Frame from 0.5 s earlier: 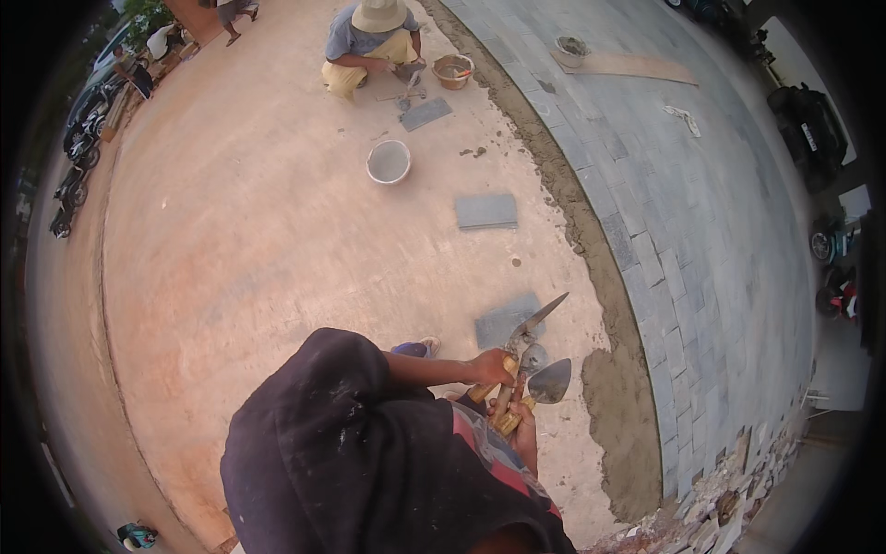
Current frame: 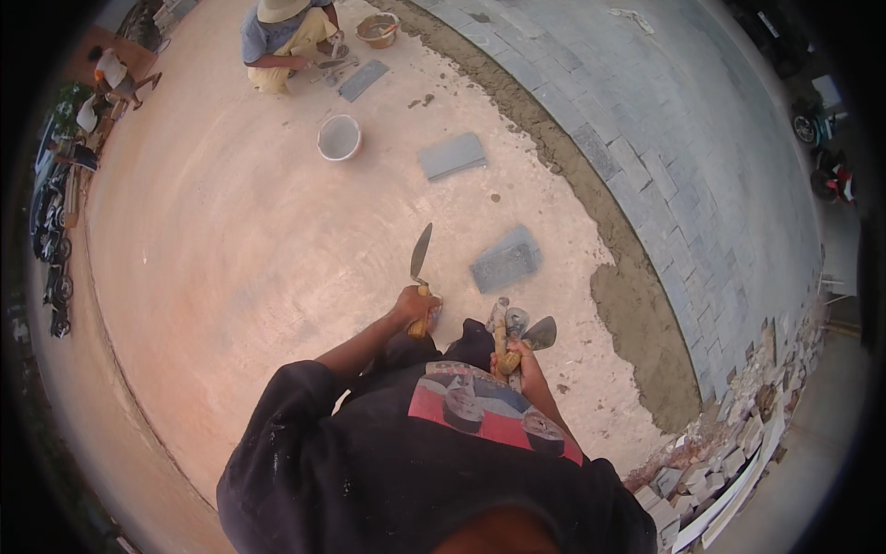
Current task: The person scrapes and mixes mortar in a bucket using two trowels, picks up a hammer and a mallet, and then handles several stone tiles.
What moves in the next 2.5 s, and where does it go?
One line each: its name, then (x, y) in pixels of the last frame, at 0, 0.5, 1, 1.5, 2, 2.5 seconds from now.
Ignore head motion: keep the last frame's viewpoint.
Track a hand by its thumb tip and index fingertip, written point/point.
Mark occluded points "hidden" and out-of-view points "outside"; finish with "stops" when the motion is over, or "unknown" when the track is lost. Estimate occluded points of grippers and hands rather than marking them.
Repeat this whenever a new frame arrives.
pointed trowel with yellow wooden handle: (419, 273) (459, 250) (489, 210) (480, 216) stops
bunch of tools (trowel, hammer and mallet): (518, 337) (555, 335) (558, 305) (539, 311) (541, 304) (541, 304)
left hand: (441, 302)/(432, 307) (457, 275)/(450, 263) (487, 229)/(482, 223) (493, 252)/(485, 239) (505, 257)/(496, 245) (507, 262)/(492, 253)
right hand: (510, 344)/(500, 346) (539, 342)/(535, 344) (538, 309)/(543, 312) (518, 318)/(529, 333) (505, 270)/(510, 278) (515, 272)/(513, 279)

